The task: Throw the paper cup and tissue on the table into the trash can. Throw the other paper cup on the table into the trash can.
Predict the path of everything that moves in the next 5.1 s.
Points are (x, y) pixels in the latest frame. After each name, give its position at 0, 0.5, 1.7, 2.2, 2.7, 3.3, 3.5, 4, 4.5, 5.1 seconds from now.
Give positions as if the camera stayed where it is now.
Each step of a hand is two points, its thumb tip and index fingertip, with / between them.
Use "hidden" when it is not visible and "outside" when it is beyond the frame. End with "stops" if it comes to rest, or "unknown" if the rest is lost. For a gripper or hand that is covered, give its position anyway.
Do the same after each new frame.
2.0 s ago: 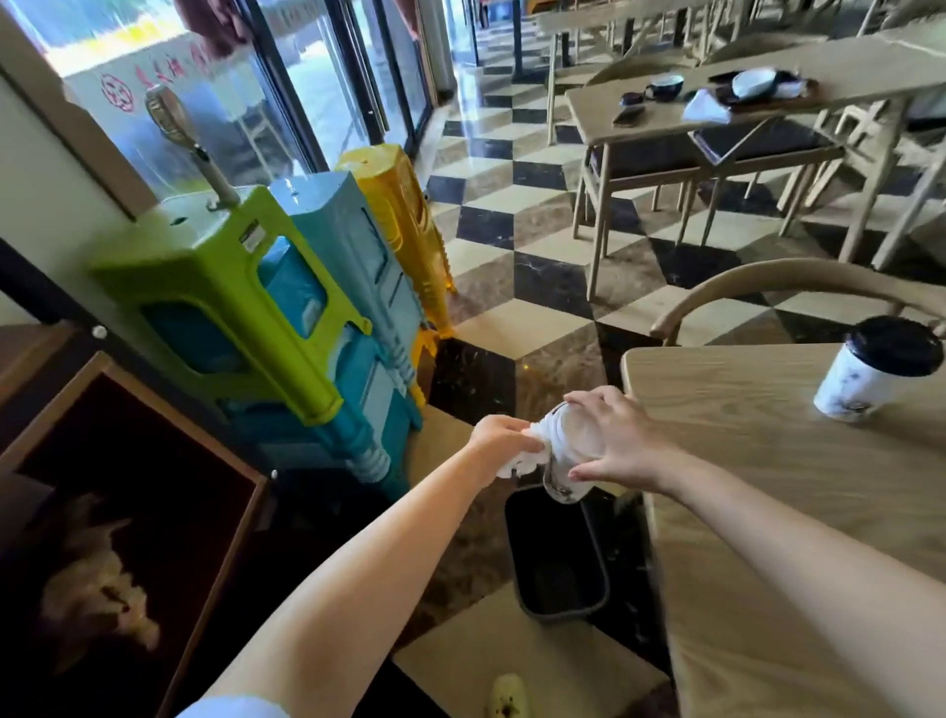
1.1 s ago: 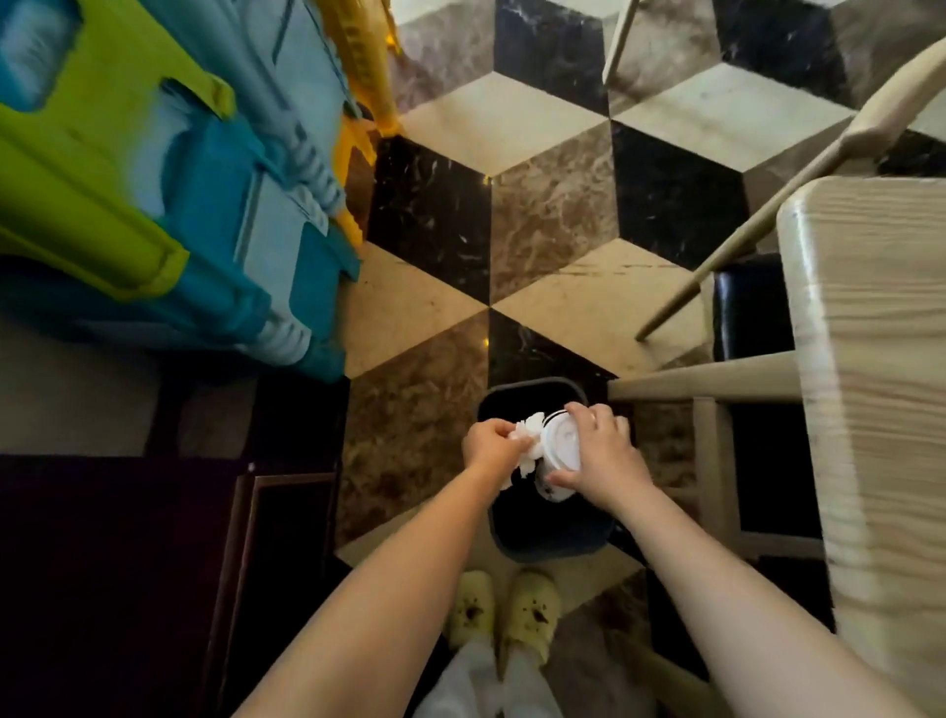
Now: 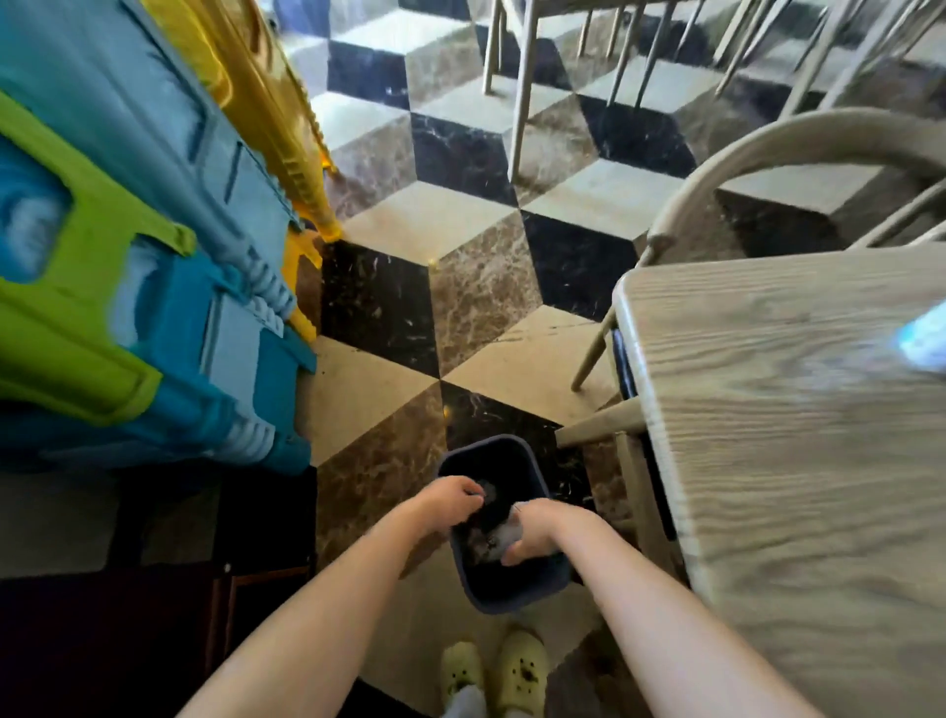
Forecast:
paper cup with black lid: (927, 339) (927, 339) (877, 363) (879, 352) (791, 391) (656, 499) (541, 511) (497, 502) (490, 483) (490, 483)
left hand: (480, 495)/(483, 491) (598, 390)/(596, 393) outside outside (781, 341)/(891, 290) (673, 380)/(751, 421) (653, 406)/(731, 440) (632, 417)/(717, 432) (618, 415)/(701, 435) (740, 227)/(753, 263)
right hand: (504, 558)/(517, 523) (706, 450)/(716, 439) outside outside (797, 295)/outside (644, 359)/(773, 494) (540, 405)/(588, 533) (504, 455)/(511, 527) (490, 430)/(501, 473) (699, 274)/(688, 312)

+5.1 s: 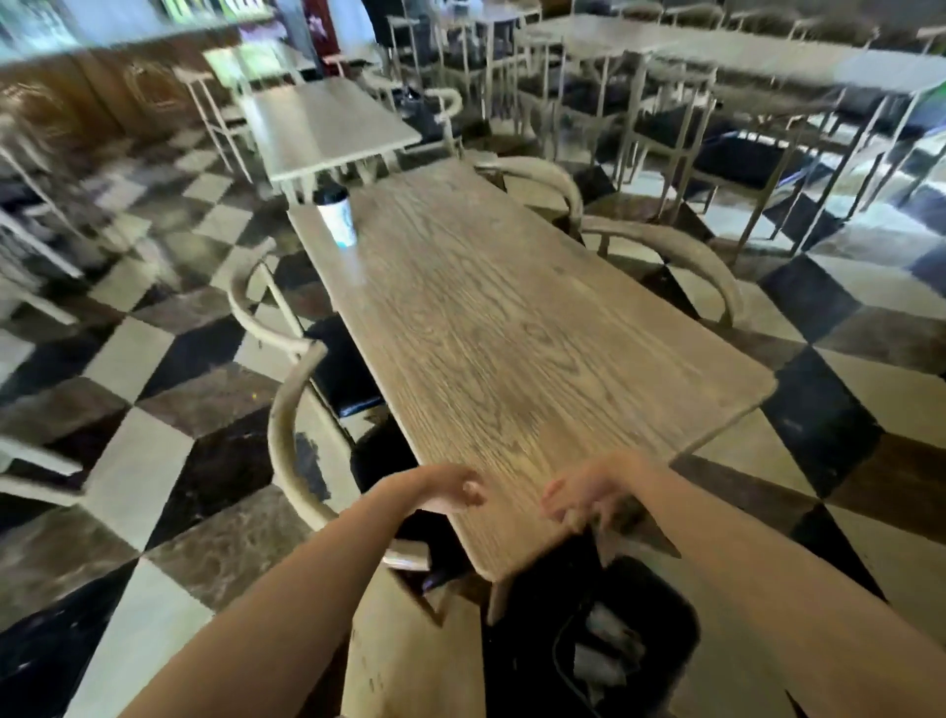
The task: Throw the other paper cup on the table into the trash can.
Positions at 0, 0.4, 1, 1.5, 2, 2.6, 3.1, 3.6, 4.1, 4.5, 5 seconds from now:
paper cup with black lid: (336, 215) (336, 215) (336, 215) (336, 215) (336, 215) (335, 208) (353, 252) (368, 326) (436, 494) (557, 598) (627, 643)
left hand: (478, 499)/(479, 486) (282, 429)/(295, 425) (155, 342)/(177, 346) (212, 240)/(225, 247) (272, 199)/(279, 198) (322, 207)/(327, 182) (330, 247)/(354, 222) (325, 318)/(382, 277) (399, 460)/(462, 435) (543, 519)/(578, 492) (578, 529)/(602, 491)
right hand: (537, 513)/(540, 515) (342, 437)/(368, 437) (217, 338)/(243, 346) (254, 255)/(277, 265) (293, 232)/(313, 242) (321, 283)/(343, 266) (333, 254)/(370, 249) (332, 303)/(391, 300) (373, 458)/(477, 478) (507, 568)/(619, 602) (600, 651)/(676, 646)

